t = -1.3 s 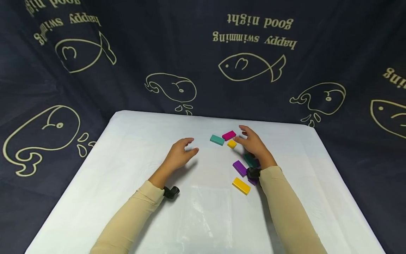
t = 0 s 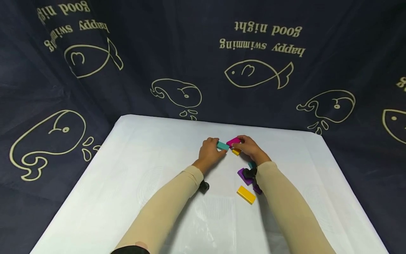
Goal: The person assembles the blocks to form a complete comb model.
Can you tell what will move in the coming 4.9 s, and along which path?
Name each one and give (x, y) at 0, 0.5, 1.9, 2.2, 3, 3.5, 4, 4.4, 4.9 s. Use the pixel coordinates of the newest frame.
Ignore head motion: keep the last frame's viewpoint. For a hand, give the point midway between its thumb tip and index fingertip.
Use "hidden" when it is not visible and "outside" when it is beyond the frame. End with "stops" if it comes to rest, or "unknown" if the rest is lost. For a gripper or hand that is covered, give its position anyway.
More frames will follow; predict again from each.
teal rectangular block: (223, 146) (222, 145) (213, 144) stops
magenta rectangular block: (233, 142) (234, 141) (233, 141) (233, 142) (233, 142) (232, 141) (226, 140) (217, 148) (212, 156)
left hand: (223, 145) (224, 146) (215, 142) (213, 142) (210, 145) stops
right hand: (236, 141) (235, 142) (235, 142) (234, 142) (235, 143) (235, 141) (228, 141) (219, 148) (214, 155)

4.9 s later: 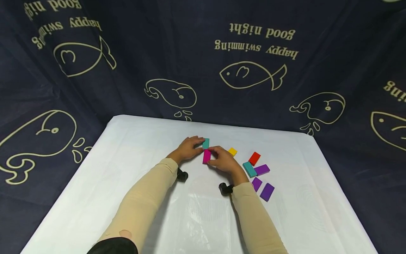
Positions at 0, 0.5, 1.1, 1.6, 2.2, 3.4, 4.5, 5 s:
left hand: (204, 145) (204, 143) (203, 143) (204, 153) (204, 155) unknown
right hand: (209, 156) (208, 157) (207, 156) (211, 155) (220, 155) (257, 184) (268, 194) (269, 193)

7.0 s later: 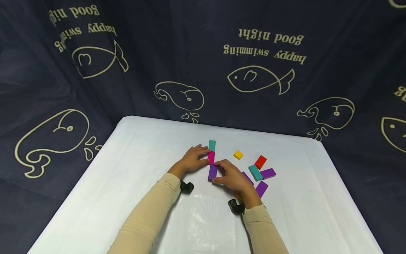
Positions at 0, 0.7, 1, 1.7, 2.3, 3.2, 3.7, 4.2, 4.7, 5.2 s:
left hand: (210, 156) (210, 157) (210, 157) (210, 156) (209, 163) (208, 168) unknown
right hand: (213, 173) (212, 173) (212, 173) (212, 171) (216, 169) (232, 155) (238, 152) (237, 156) stops

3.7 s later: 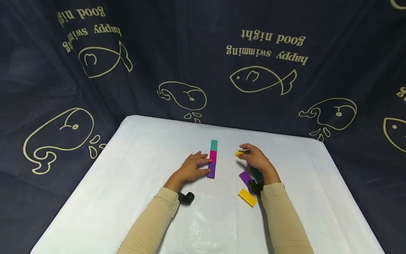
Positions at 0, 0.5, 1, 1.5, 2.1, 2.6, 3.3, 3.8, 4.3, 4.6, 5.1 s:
small yellow block: (239, 154) (239, 156) (238, 157) (236, 156) (231, 162) (221, 172) (212, 181) stops
right hand: (240, 152) (239, 155) (239, 157) (238, 156) (233, 163) (222, 173) (212, 183) (213, 184) (212, 183) (212, 182) (221, 177)

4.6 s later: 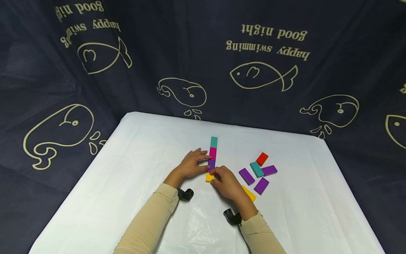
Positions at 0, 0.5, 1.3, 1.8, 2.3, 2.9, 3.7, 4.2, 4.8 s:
purple rectangular block: (261, 186) (261, 186) (261, 186) (261, 186) (261, 185) (261, 185) (261, 184) (246, 183) (218, 183)
left hand: (210, 163) (210, 163) (208, 176) (208, 175) unknown
right hand: (211, 179) (221, 174) (264, 181) (265, 183) (263, 186) (263, 187) (264, 185) (248, 183) (219, 184)

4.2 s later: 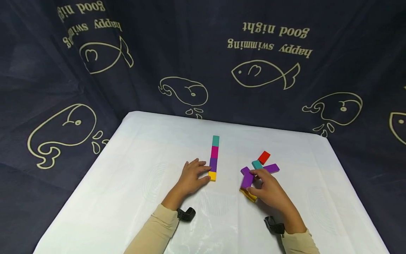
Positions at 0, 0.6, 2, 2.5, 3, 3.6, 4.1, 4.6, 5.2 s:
purple rectangular block: (247, 181) (220, 181) (211, 189) stops
right hand: (250, 182) (220, 183) (212, 191) (216, 186) (245, 173) (249, 176) stops

